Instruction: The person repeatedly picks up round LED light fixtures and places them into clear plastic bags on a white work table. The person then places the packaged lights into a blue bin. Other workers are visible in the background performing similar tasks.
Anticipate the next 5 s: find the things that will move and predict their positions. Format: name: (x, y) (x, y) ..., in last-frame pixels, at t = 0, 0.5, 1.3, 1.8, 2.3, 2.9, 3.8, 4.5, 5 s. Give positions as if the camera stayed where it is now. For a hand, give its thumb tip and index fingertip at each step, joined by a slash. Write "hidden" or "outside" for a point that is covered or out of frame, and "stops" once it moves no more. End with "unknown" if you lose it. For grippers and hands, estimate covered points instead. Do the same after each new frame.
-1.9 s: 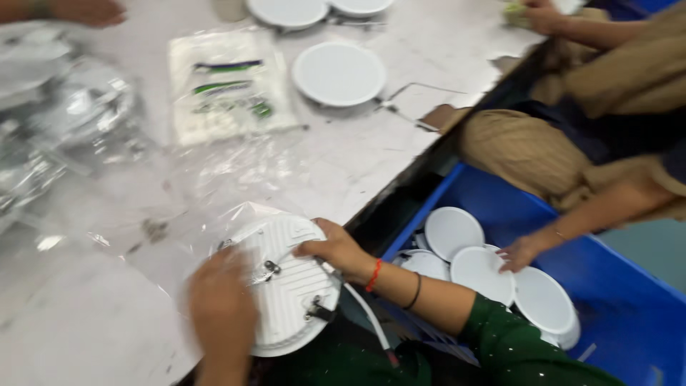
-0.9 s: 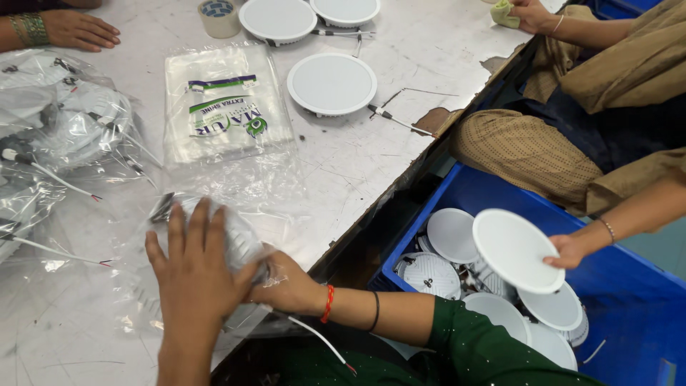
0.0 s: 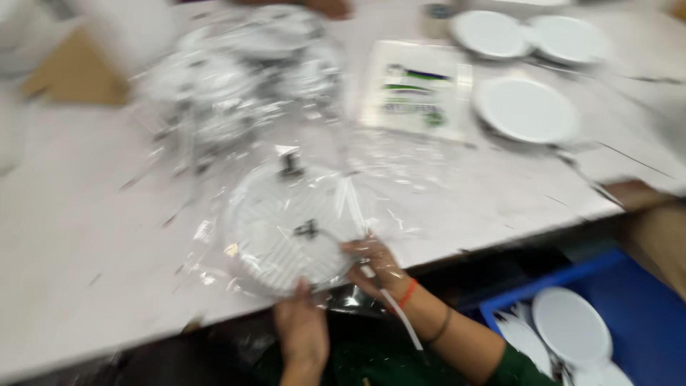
round white LED light: (295, 227) (215, 228) (143, 211) (141, 198) stops
clear plastic bag: (295, 229) (231, 237) (146, 227) (144, 217) stops
clear plastic bag: hidden hidden hidden hidden (412, 105) (391, 159) (330, 234) (308, 227) (297, 231)
left hand: (298, 286)/(290, 272) (242, 265)/(243, 261) (183, 222)/(185, 201) (247, 196)/(233, 175) (368, 211)/(362, 200) (363, 190)/(349, 192) (274, 229)/(272, 237) (367, 218)/(345, 192) (374, 204)/(356, 176)
right hand: (341, 260)/(345, 228) (343, 243)/(332, 236) (355, 250)/(354, 244) (403, 178)/(402, 167) (406, 142)/(405, 134) (365, 213)/(362, 201) (371, 198)/(387, 169) (383, 186)/(377, 174) (379, 201)/(376, 175)

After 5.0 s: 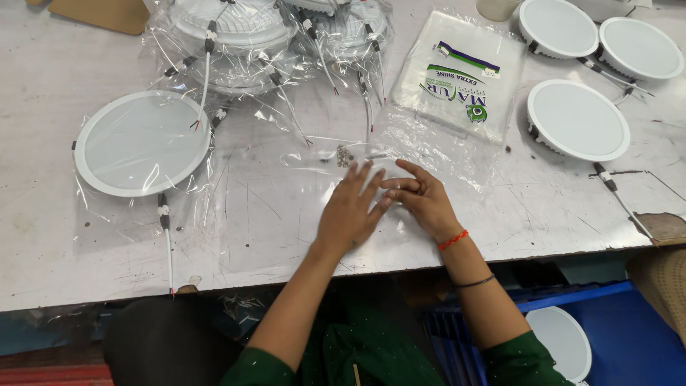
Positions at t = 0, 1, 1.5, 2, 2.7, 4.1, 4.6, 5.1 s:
round white LED light: (578, 120) (578, 120) (578, 120) (572, 122) (569, 197) (397, 214) (382, 194) (367, 184)
clear plastic bag: (305, 209) (323, 209) (343, 185) (295, 195) (313, 200) (401, 194) (383, 181) (359, 186)
left hand: (393, 196)/(378, 163) (372, 199)/(360, 206) (322, 194)/(330, 151) (364, 213)/(376, 187) (378, 185)/(375, 183) (373, 263)/(368, 261) (348, 244)/(345, 248) (396, 213)/(387, 172)
right hand: (396, 192)/(398, 164) (401, 202)/(408, 207) (435, 205)/(444, 195) (570, 160)/(612, 133) (591, 212)/(603, 206) (448, 210)/(438, 209) (426, 201)/(418, 190) (391, 218)/(404, 189)

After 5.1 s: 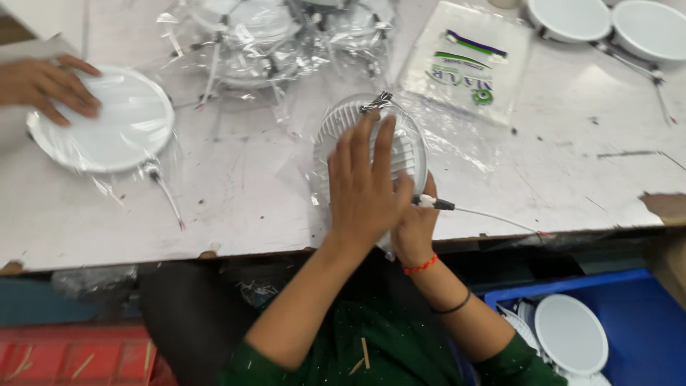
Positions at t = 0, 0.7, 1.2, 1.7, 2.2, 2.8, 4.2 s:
round white LED light: (371, 155) (210, 195) (185, 131) stops
clear plastic bag: (364, 161) (207, 197) (192, 129) stops
clear plastic bag: hidden hidden hidden hidden (450, 72) (447, 68) (283, 160)
left hand: (396, 179)/(386, 138) (338, 251)/(343, 245) (340, 246)/(340, 229) (408, 191)/(400, 161) (437, 139)/(433, 94) (437, 143)/(437, 112) (312, 162)/(300, 154)
right hand: (395, 193)/(408, 166) (242, 233)/(219, 216) (367, 163)/(359, 146) (443, 111)/(442, 107) (433, 103)/(433, 103) (454, 105)/(453, 98) (386, 170)/(364, 168)

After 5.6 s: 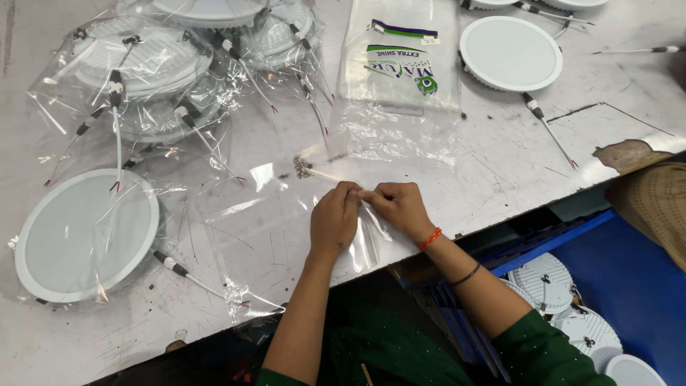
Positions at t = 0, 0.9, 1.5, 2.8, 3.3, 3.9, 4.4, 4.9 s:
round white LED light: (510, 54) (510, 54) (503, 55) (496, 225) (380, 267) (366, 210) (348, 213) (328, 223)
clear plastic bag: (292, 236) (343, 210) (304, 208) (301, 237) (346, 229) (351, 198) (337, 214) (320, 223)
left hand: (355, 191)/(359, 192) (314, 202)/(328, 171) (360, 211)/(359, 199) (375, 195)/(373, 193) (420, 242)/(425, 228) (345, 246)/(344, 244) (398, 223)/(371, 184) (392, 190)/(383, 186)
right hand: (366, 197)/(373, 205) (423, 191)/(424, 182) (495, 100)/(520, 65) (530, 211)/(536, 172) (405, 236)/(401, 213) (398, 203)/(390, 204) (374, 217)/(369, 194) (350, 248)/(356, 208)

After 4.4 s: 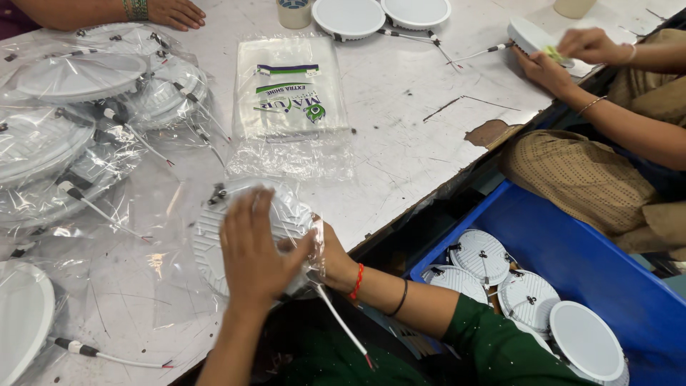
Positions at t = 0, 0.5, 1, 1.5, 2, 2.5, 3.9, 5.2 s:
round white LED light: (255, 238) (231, 252) (229, 263) (214, 276) (203, 293) (143, 286) outside outside
clear plastic bag: (244, 241) (223, 254) (225, 267) (215, 276) (210, 299) (158, 291) outside outside
clear plastic bag: hidden hidden hidden hidden hidden hidden (297, 109) (231, 261)
left hand: (307, 235)/(274, 205) (292, 206)/(283, 205) (315, 279)/(307, 273) (202, 341)/(190, 317) (229, 343)/(232, 322) (144, 321)/(121, 311) (243, 284)/(228, 266) (268, 238)/(246, 214)
right hand: (293, 237)/(287, 217) (272, 272)/(272, 233) (255, 249)/(259, 238) (255, 244)/(255, 240) (264, 274)/(244, 254) (277, 261)/(266, 245) (303, 131)/(298, 119) (277, 231)/(277, 223)

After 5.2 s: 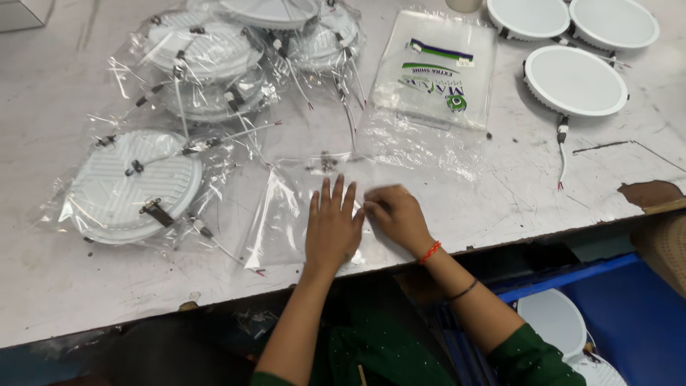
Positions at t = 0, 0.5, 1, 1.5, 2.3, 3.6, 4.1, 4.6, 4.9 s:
round white LED light: (576, 80) (576, 80) (576, 80) (576, 80) (576, 80) (577, 79) (535, 139) (539, 125) (528, 160)
clear plastic bag: (322, 214) (308, 215) (334, 209) (305, 229) (327, 217) (293, 219) (296, 218) (300, 221) (308, 223)
left hand: (362, 208)/(351, 178) (368, 210)/(368, 201) (340, 203)/(334, 215) (366, 228)/(356, 238) (330, 215)/(323, 190) (366, 218)/(364, 210) (367, 214)/(367, 207) (365, 213)/(369, 192) (369, 192)/(369, 180)
right hand: (371, 205)/(372, 197) (375, 206)/(379, 216) (398, 199)/(401, 204) (369, 243)/(375, 241) (390, 214)/(392, 211) (539, 136)/(551, 137) (534, 210)/(548, 198) (531, 159)/(542, 134) (571, 175)/(576, 160)

